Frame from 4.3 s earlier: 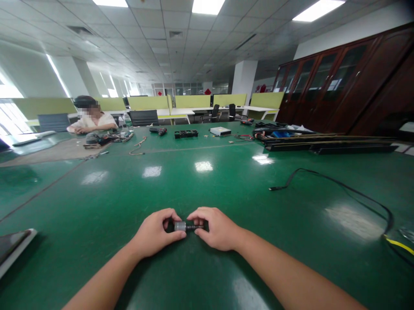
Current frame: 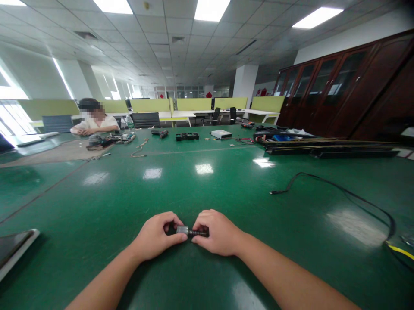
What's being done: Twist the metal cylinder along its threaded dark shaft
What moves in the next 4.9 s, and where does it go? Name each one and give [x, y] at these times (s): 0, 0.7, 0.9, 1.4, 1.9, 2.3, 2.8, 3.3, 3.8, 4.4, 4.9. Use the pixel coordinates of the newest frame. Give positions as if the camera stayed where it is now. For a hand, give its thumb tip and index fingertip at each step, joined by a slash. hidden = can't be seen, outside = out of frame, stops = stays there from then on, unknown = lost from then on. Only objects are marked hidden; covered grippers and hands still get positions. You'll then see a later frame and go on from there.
black coil spring: [199, 233] [216, 226] [212, 229] [202, 230] [199, 230] [198, 232] [198, 231] [201, 232] [213, 225] [205, 230] [199, 232]
right hand: [195, 241]/[196, 235] [214, 232]/[214, 231] [211, 235]/[211, 234] [200, 236]/[194, 229] [197, 237]/[191, 232] [194, 238]/[190, 235] [193, 238]/[190, 234] [200, 238]/[198, 235] [212, 234]/[212, 232] [203, 237]/[200, 232] [199, 238]/[193, 232]

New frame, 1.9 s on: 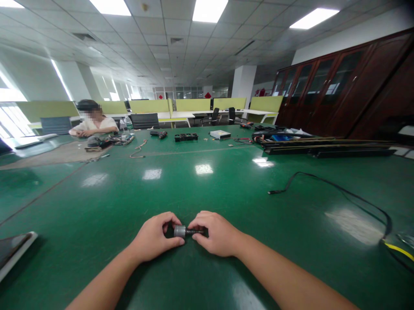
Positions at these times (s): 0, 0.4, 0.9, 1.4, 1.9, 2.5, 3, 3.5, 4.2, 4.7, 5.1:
black coil spring: [198, 231] [197, 233] [197, 232] [200, 233] [212, 226] [203, 230] [198, 233] stops
left hand: [182, 241]/[180, 230] [185, 236]/[183, 230] [185, 233]/[182, 231] [184, 234]/[182, 231] [185, 233]/[183, 231] [185, 234]/[183, 230] [184, 238]/[181, 229] stops
right hand: [196, 238]/[189, 233] [193, 239]/[189, 235] [192, 239]/[189, 235] [199, 239]/[197, 236] [211, 234]/[211, 233] [202, 238]/[199, 233] [198, 238]/[192, 233] [194, 240]/[189, 235] [191, 238]/[189, 235] [192, 238]/[191, 235] [194, 239]/[195, 236]

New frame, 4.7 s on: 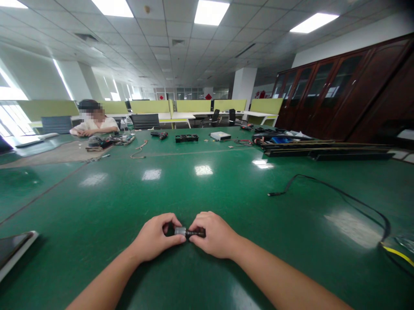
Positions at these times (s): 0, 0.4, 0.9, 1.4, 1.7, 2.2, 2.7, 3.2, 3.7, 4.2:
black coil spring: [196, 232] [197, 234] [213, 226] [207, 230] [202, 229] [197, 230] stops
right hand: [192, 239]/[191, 236] [194, 240]/[195, 237] [210, 234]/[211, 233] [203, 237]/[202, 236] [197, 237]/[191, 229] [196, 236]/[191, 232] [194, 239]/[190, 235] [192, 238]/[188, 234] [193, 238]/[190, 235] [194, 239]/[192, 236]

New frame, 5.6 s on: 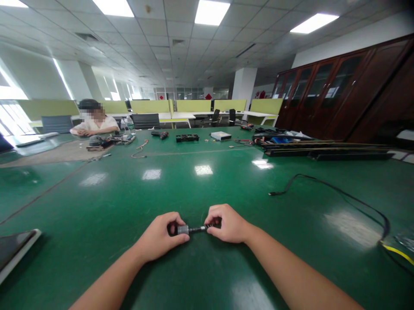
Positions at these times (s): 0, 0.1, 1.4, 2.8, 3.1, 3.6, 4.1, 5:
black coil spring: [211, 225] [209, 226] [199, 230] [203, 232] [206, 231] [214, 223] [202, 230] [199, 229]
right hand: [210, 231]/[208, 229] [208, 232]/[206, 231] [196, 239]/[191, 233] [201, 238]/[198, 235] [203, 238]/[202, 235] [214, 229]/[212, 227] [198, 237]/[191, 227] [194, 237]/[191, 232]

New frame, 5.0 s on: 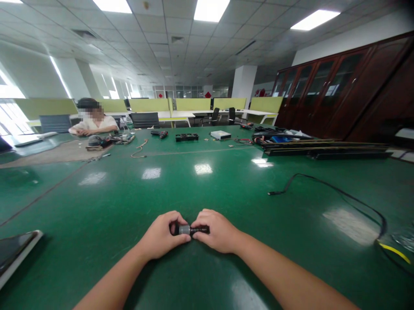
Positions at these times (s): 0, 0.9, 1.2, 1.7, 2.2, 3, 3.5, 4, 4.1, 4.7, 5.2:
black coil spring: [200, 229] [200, 231] [201, 231] [202, 231] [212, 222] [201, 228] [201, 229] [201, 231] [201, 231] [206, 231] [213, 227]
right hand: [195, 237]/[192, 232] [200, 238]/[196, 234] [200, 239]/[197, 234] [200, 238]/[199, 234] [211, 228]/[210, 227] [200, 235]/[195, 229] [197, 237]/[193, 232] [196, 240]/[193, 233] [197, 240]/[194, 234] [204, 237]/[204, 233] [211, 234]/[211, 233]

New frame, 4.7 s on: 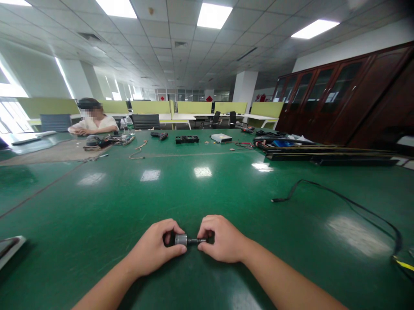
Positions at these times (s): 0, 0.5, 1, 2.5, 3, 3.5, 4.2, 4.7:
black coil spring: [204, 240] [212, 237] [202, 240] [201, 243] [204, 238] [209, 232] [200, 240] [200, 241]
right hand: [202, 247]/[202, 243] [210, 244]/[210, 242] [201, 248]/[191, 236] [200, 250]/[197, 246] [205, 243]/[204, 241] [208, 237]/[207, 237] [197, 248]/[192, 240] [197, 248]/[193, 242]

